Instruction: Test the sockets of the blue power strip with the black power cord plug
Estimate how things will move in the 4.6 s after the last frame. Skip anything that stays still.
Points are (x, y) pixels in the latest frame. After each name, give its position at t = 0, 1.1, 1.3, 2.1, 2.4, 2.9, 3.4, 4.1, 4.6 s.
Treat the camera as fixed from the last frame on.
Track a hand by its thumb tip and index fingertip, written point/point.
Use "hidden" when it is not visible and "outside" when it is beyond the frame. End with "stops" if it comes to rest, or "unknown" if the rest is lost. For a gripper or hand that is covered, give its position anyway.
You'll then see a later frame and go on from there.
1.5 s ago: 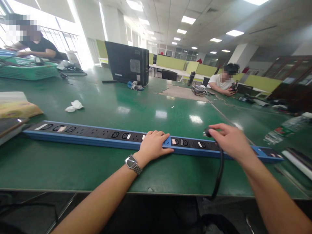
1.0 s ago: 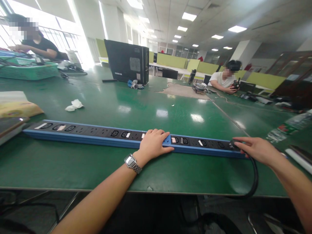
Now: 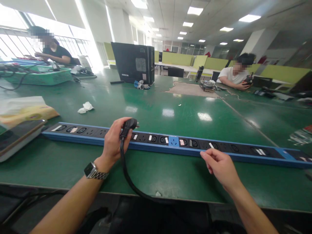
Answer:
black power cord plug: (131, 124) (140, 136) (138, 124) (175, 141) (179, 135) (208, 141) (241, 136) (250, 143) (141, 126)
left hand: (131, 128)/(132, 118) (142, 141)/(146, 134) (142, 131)/(142, 121) (174, 145)/(178, 137) (175, 149)/(171, 135) (177, 150)/(171, 135) (177, 150)/(171, 135) (178, 150)/(175, 132) (139, 133)/(143, 122)
right hand: (202, 152)/(207, 161) (203, 157)/(207, 167) (201, 157)/(205, 167) (193, 146)/(192, 152) (180, 133)/(178, 133) (207, 140)/(205, 139) (239, 137)/(236, 135) (245, 141)/(246, 142) (193, 152)/(191, 149)

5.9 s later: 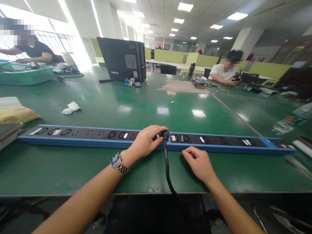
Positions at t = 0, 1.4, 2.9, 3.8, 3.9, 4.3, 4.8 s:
black power cord plug: (165, 135) (164, 133) (198, 136) (234, 140) (236, 138) (158, 137) (131, 137)
left hand: (162, 137)/(168, 130) (161, 136)/(166, 129) (169, 147)/(165, 131) (169, 147)/(165, 132) (169, 146)/(165, 131) (162, 140)/(167, 127) (137, 138)/(137, 129)
right hand: (184, 151)/(185, 158) (184, 151)/(186, 158) (194, 136)/(192, 140) (234, 138)/(231, 138) (237, 135)/(236, 136) (174, 139)/(170, 133) (182, 151)/(182, 156)

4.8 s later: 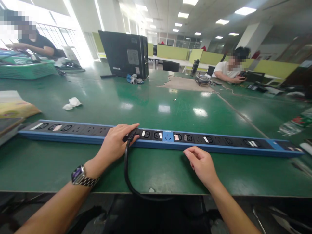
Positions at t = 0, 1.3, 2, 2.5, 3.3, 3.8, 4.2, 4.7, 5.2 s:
black power cord plug: (133, 135) (194, 135) (200, 138) (242, 137) (240, 139) (171, 139) (144, 171) (147, 153) (131, 131)
left hand: (139, 136)/(139, 127) (187, 140)/(189, 119) (177, 139)/(174, 133) (177, 139)/(174, 135) (176, 140)/(173, 135) (161, 139)/(166, 132) (145, 149)/(151, 144) (144, 162)/(158, 154) (132, 135)/(135, 126)
right hand: (185, 151)/(184, 156) (195, 134)/(193, 132) (200, 135)/(198, 135) (243, 133)/(244, 135) (244, 133)/(239, 134) (173, 144)/(175, 126) (155, 173)/(157, 166) (148, 170)/(158, 181) (180, 159)/(181, 169)

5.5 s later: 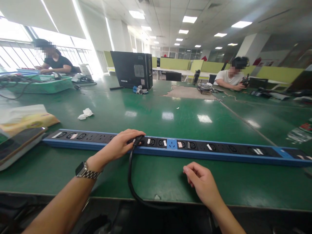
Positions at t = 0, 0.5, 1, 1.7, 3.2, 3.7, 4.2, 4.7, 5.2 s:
black power cord plug: (138, 139) (149, 135) (173, 144) (206, 144) (245, 144) (141, 129) (138, 140) (171, 141) (167, 138)
left hand: (138, 141)/(145, 136) (153, 139)/(153, 129) (170, 147)/(176, 139) (183, 150)/(181, 135) (183, 149)/(182, 133) (147, 133)/(145, 121) (143, 143)/(143, 135) (173, 144)/(172, 137) (171, 141)/(171, 136)
right hand: (185, 167)/(185, 177) (182, 168)/(186, 180) (184, 165)/(186, 175) (205, 142)/(202, 142) (242, 143)/(243, 143) (194, 148)/(193, 145) (191, 158)/(191, 163) (192, 159)/(191, 165) (191, 159)/(191, 166)

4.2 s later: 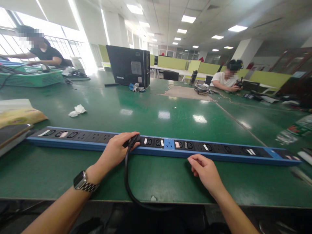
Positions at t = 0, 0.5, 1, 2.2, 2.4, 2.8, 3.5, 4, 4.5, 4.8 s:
black power cord plug: (134, 139) (168, 141) (165, 138) (183, 149) (202, 150) (204, 145) (201, 144) (230, 132) (238, 149) (224, 141)
left hand: (140, 143)/(139, 135) (170, 145)/(170, 137) (169, 141)/(168, 136) (182, 153)/(185, 142) (192, 160)/(198, 138) (177, 147)/(177, 139) (177, 148)/(177, 141) (178, 150)/(177, 141) (177, 149)/(177, 142) (192, 159)/(197, 139)
right hand: (189, 158)/(188, 164) (189, 159)/(188, 165) (188, 160)/(188, 166) (187, 156)/(185, 151) (201, 150)/(198, 146) (202, 142)/(198, 140) (200, 141)/(197, 143) (226, 131)/(223, 131) (237, 146)/(233, 145) (220, 143)/(218, 138)

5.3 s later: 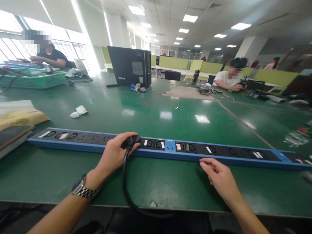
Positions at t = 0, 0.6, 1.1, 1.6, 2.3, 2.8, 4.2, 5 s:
black power cord plug: (135, 140) (148, 136) (170, 145) (197, 153) (203, 147) (248, 150) (134, 139) (169, 139)
left hand: (138, 144)/(136, 136) (152, 142)/(150, 133) (171, 148)/(173, 140) (195, 159)/(199, 145) (181, 152)/(182, 143) (181, 152)/(182, 143) (131, 146)/(135, 136) (170, 144)/(170, 136)
right hand: (203, 162)/(200, 162) (202, 164)/(199, 169) (202, 164)/(200, 169) (197, 154)/(195, 148) (204, 142)/(203, 145) (249, 147)/(246, 147) (209, 161)/(205, 163) (209, 160)/(205, 164)

